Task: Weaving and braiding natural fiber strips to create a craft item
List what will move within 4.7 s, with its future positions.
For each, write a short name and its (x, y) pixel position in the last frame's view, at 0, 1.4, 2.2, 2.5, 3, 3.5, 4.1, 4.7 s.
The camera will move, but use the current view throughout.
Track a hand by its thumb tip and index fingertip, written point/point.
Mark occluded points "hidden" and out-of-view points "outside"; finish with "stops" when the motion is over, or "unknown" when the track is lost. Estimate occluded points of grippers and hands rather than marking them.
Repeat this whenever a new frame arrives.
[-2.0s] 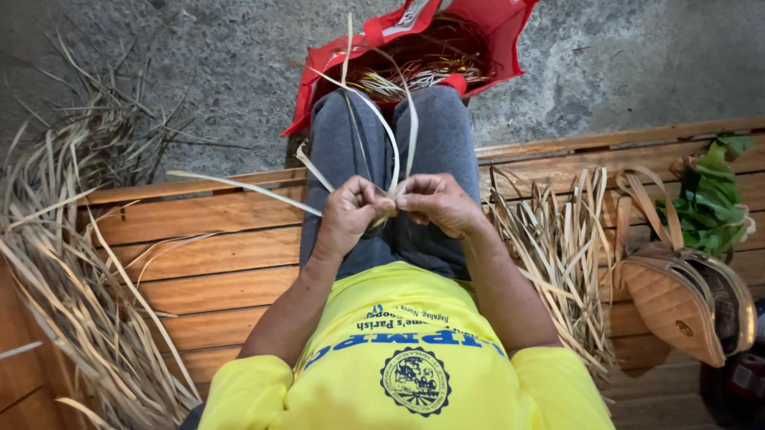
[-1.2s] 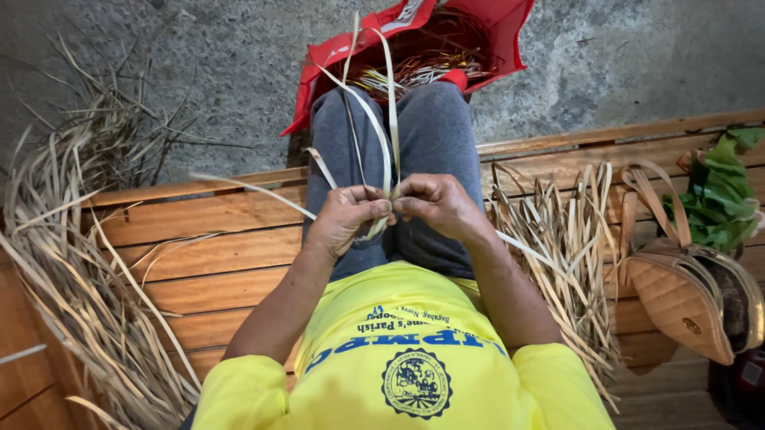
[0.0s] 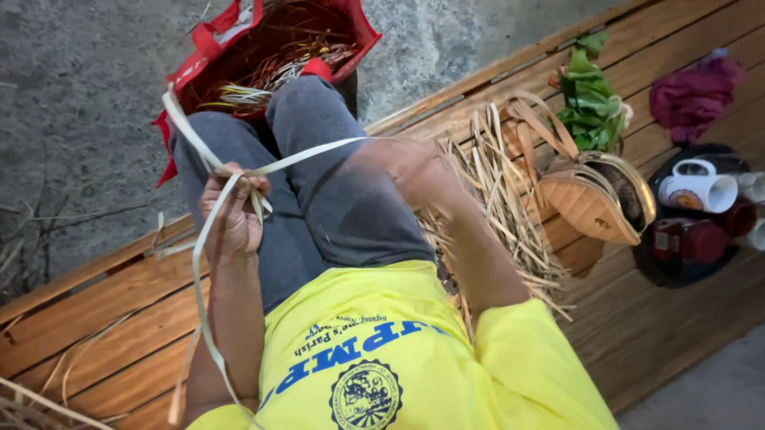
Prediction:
woven bunch of pale fiber strips: (237, 177) (253, 192) (268, 178) (269, 177) (267, 175) (272, 186) (277, 191) (273, 197)
long dried fiber strip: hidden (246, 181) (260, 173) (260, 171) (256, 172) (259, 185) (268, 187) (264, 195)
left hand: (246, 175)/(238, 172) (271, 185)/(261, 168) (273, 175)/(270, 169) (272, 173)/(273, 173) (271, 172)/(273, 174) (282, 186)/(282, 185) (281, 190)/(279, 191) (270, 200)/(274, 199)
right hand: (391, 160)/(372, 159) (229, 209)/(206, 206) (270, 174)/(264, 172) (274, 174)/(269, 174) (270, 174)/(273, 173) (256, 175)/(254, 169) (287, 208)/(281, 184) (280, 204)/(286, 209)

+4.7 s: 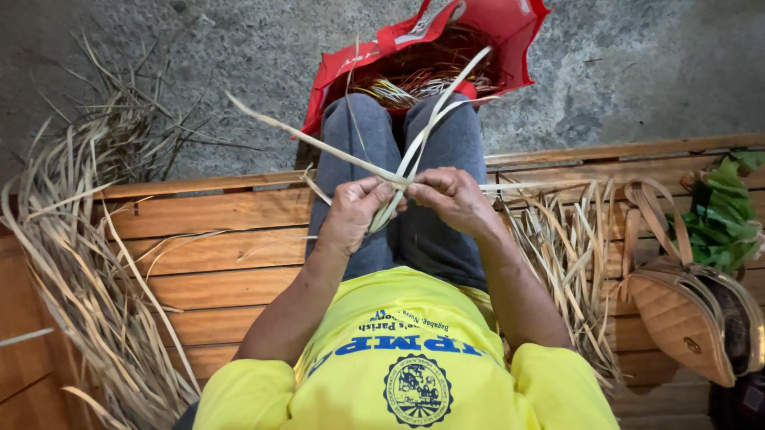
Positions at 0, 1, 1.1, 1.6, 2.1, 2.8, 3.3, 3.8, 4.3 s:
woven bunch of pale fiber strips: (400, 184) (401, 188) (402, 188) (396, 183) (404, 184) (401, 180) (400, 177) (397, 162) (389, 143)
left hand: (396, 185)/(399, 186) (404, 188)/(400, 188) (401, 188)/(398, 189) (394, 185)/(397, 182) (402, 184)/(404, 182) (401, 184)/(404, 179) (398, 177)/(401, 171) (389, 160)/(392, 161) (385, 141)/(387, 140)
right hand: (405, 192)/(406, 199) (404, 194)/(407, 201) (405, 195)/(406, 202) (401, 182)/(402, 186) (410, 176)/(408, 171) (408, 182)/(404, 176) (427, 152)/(429, 150) (373, 256)/(359, 241) (346, 358)/(339, 353)

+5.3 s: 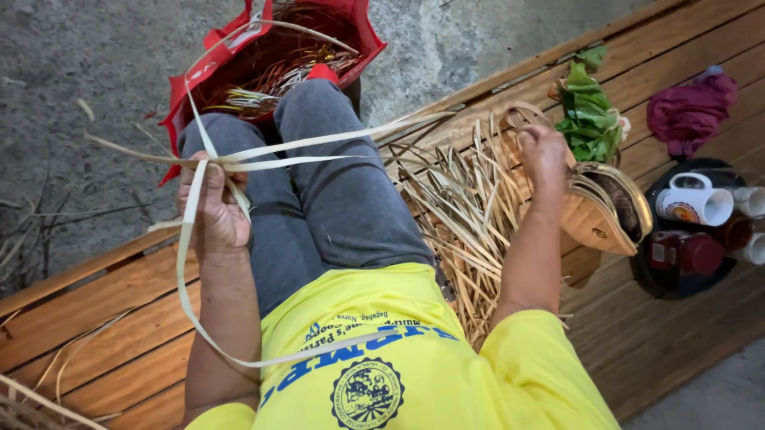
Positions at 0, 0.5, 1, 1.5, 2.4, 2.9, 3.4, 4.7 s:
woven bunch of pale fiber strips: (213, 165) (222, 164) (237, 165) (255, 167) (262, 180) (264, 180) (259, 183) (267, 174)
long dried fiber strip: hidden (490, 172) (493, 133) (296, 171) (274, 178) (275, 180) (273, 182) (279, 176)
left hand: (215, 166)/(208, 158) (223, 166)/(216, 159) (243, 167)/(233, 159) (256, 169)/(250, 162) (260, 180)/(262, 180) (260, 175)/(265, 179) (257, 171)/(259, 177) (263, 168)/(261, 177)
right hand: (517, 137)/(514, 135) (480, 118)/(486, 125) (495, 67)/(494, 76) (248, 169)/(226, 170) (267, 185)/(262, 166) (269, 184)/(269, 176) (254, 188)/(253, 178) (259, 163)/(264, 161)

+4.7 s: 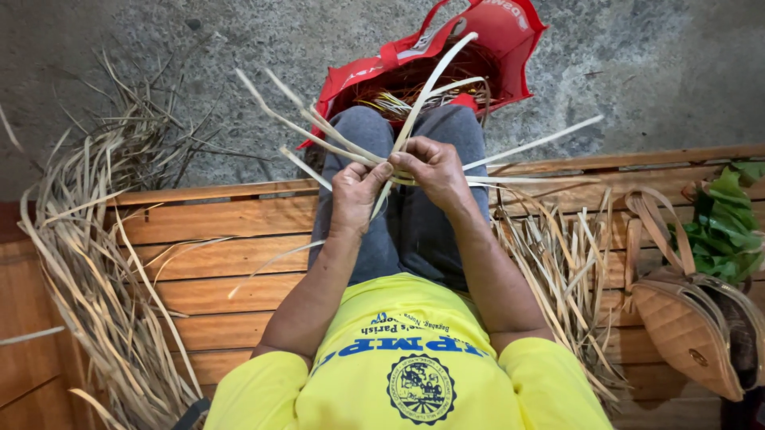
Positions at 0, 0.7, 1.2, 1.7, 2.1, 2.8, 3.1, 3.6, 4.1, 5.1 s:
woven bunch of pale fiber strips: (392, 168) (388, 164) (387, 164) (389, 166) (389, 162) (377, 163) (378, 163) (384, 164) (383, 164) (378, 167)
left hand: (389, 163)/(384, 169) (384, 157)/(380, 162) (384, 155)/(380, 157) (387, 161)/(382, 162) (385, 158)/(383, 158) (383, 168)/(379, 171) (379, 171)/(383, 167) (386, 169)/(388, 168) (381, 162)/(382, 167) (378, 159)/(378, 155)
right hand: (392, 157)/(397, 157) (420, 173)/(421, 169) (427, 187)/(427, 182) (394, 195)/(392, 179) (393, 155)/(389, 149) (373, 156)/(365, 147) (382, 164)/(377, 163) (385, 156)/(378, 156) (380, 162)/(381, 159) (375, 186)/(369, 165)

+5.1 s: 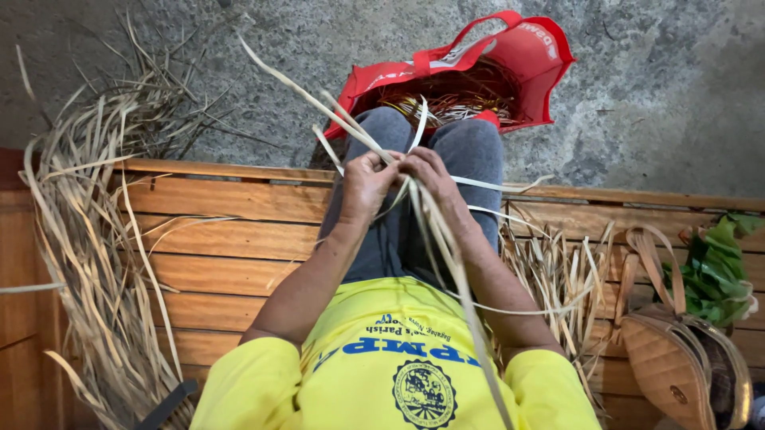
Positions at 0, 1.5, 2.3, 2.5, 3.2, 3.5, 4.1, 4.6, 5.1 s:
woven bunch of pale fiber strips: (402, 168) (413, 163) (407, 191) (410, 189) (468, 164) (476, 144) (421, 196) (406, 196) (412, 200)
left hand: (401, 161)/(400, 156) (408, 181)/(390, 144) (416, 194)/(408, 131) (410, 176)/(417, 138) (326, 185)/(351, 157) (236, 143)/(260, 115) (349, 220)/(338, 156) (398, 217)/(402, 192) (408, 194)/(414, 186)
right hand: (398, 185)/(396, 164) (417, 170)/(406, 158) (411, 202)/(403, 181) (417, 211)/(402, 184) (490, 152)/(483, 152) (507, 135)/(495, 138) (525, 151)/(503, 163) (547, 154)/(526, 163) unknown

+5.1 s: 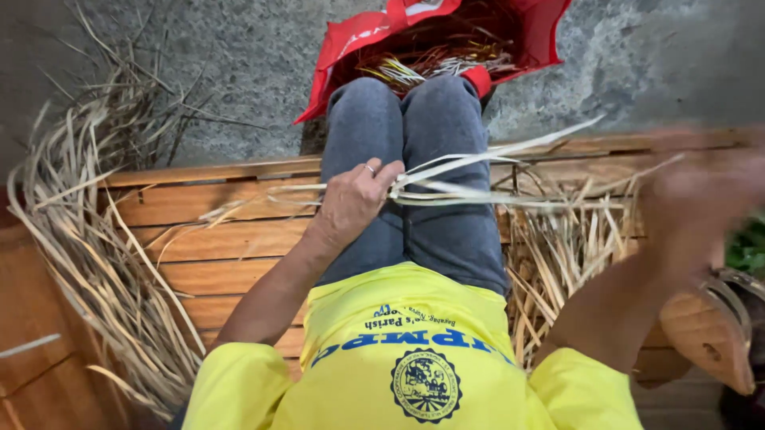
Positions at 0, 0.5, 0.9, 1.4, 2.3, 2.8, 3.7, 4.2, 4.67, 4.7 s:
woven bunch of pale fiber strips: (399, 186) (395, 181) (348, 180) (368, 254) (358, 225) (344, 226) (367, 224) stops
left hand: (394, 180)/(399, 171) (337, 172)/(352, 156) (309, 169)/(303, 165) (293, 157)/(277, 167) (374, 238)/(369, 195) (381, 223)/(359, 213) (367, 213)/(374, 211) (373, 217)/(363, 220) (376, 223)/(357, 223) (376, 223)/(358, 223)

